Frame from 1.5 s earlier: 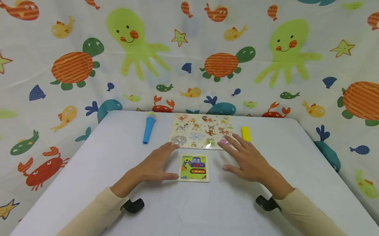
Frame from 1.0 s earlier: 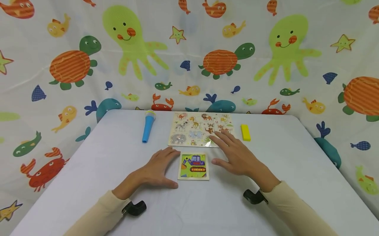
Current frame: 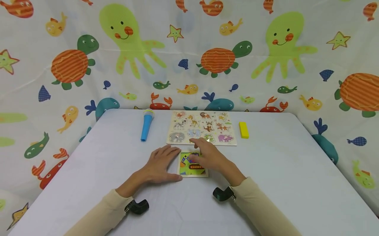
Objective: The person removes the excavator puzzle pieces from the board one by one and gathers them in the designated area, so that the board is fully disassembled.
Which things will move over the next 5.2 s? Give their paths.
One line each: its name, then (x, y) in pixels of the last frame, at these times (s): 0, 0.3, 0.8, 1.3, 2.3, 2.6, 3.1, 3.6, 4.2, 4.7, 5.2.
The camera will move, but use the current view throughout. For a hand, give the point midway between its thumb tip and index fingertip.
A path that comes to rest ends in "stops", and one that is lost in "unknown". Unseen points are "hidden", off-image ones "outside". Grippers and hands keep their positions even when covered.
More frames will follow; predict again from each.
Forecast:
green puzzle piece with excavator arm: (185, 156) (185, 156) (185, 156) (185, 156) (185, 156) (185, 156) (185, 156) (186, 156) (190, 152) (205, 149) (213, 150)
right hand: (186, 149) (181, 154) (181, 158) (182, 158) (182, 157) (182, 157) (182, 154) (183, 153) (189, 149) (204, 145) (212, 146)

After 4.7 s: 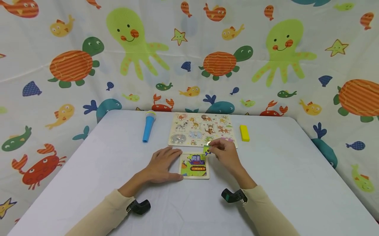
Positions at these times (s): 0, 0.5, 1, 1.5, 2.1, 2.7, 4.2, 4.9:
right hand: (206, 146) (213, 148) (213, 148) (213, 148) (211, 151) (211, 151) (191, 157) (191, 159)

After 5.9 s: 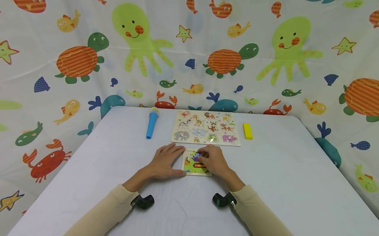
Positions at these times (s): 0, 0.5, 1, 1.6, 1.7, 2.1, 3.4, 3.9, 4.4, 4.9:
green puzzle piece with purple cab window: (196, 155) (196, 155) (196, 155) (198, 155) (197, 155) (197, 155) (214, 142) (222, 143) (225, 148) (226, 149)
right hand: (194, 156) (194, 155) (194, 155) (195, 154) (195, 154) (195, 153) (214, 140) (223, 140) (226, 145) (226, 147)

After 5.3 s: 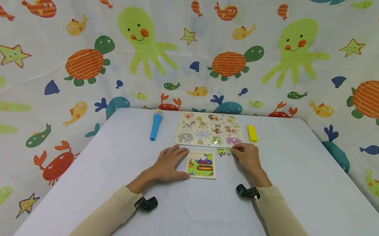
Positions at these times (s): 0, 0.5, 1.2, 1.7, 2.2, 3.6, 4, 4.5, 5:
right hand: (229, 150) (230, 150) (230, 151) (230, 149) (226, 149) (206, 157) stops

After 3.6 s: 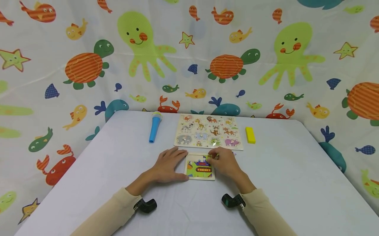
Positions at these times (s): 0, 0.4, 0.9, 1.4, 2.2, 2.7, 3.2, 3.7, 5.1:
green corner puzzle piece with purple cab edge: (207, 159) (207, 159) (207, 159) (208, 159) (208, 158) (208, 158) (208, 157) (210, 155) (240, 150)
right hand: (204, 158) (204, 161) (204, 161) (204, 161) (205, 159) (204, 159) (204, 157) (208, 153) (239, 146)

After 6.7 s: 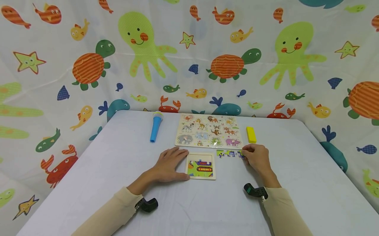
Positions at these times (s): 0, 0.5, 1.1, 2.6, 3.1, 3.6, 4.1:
right hand: (240, 150) (239, 151) (239, 152) (232, 145) (222, 141) (205, 150) (194, 160)

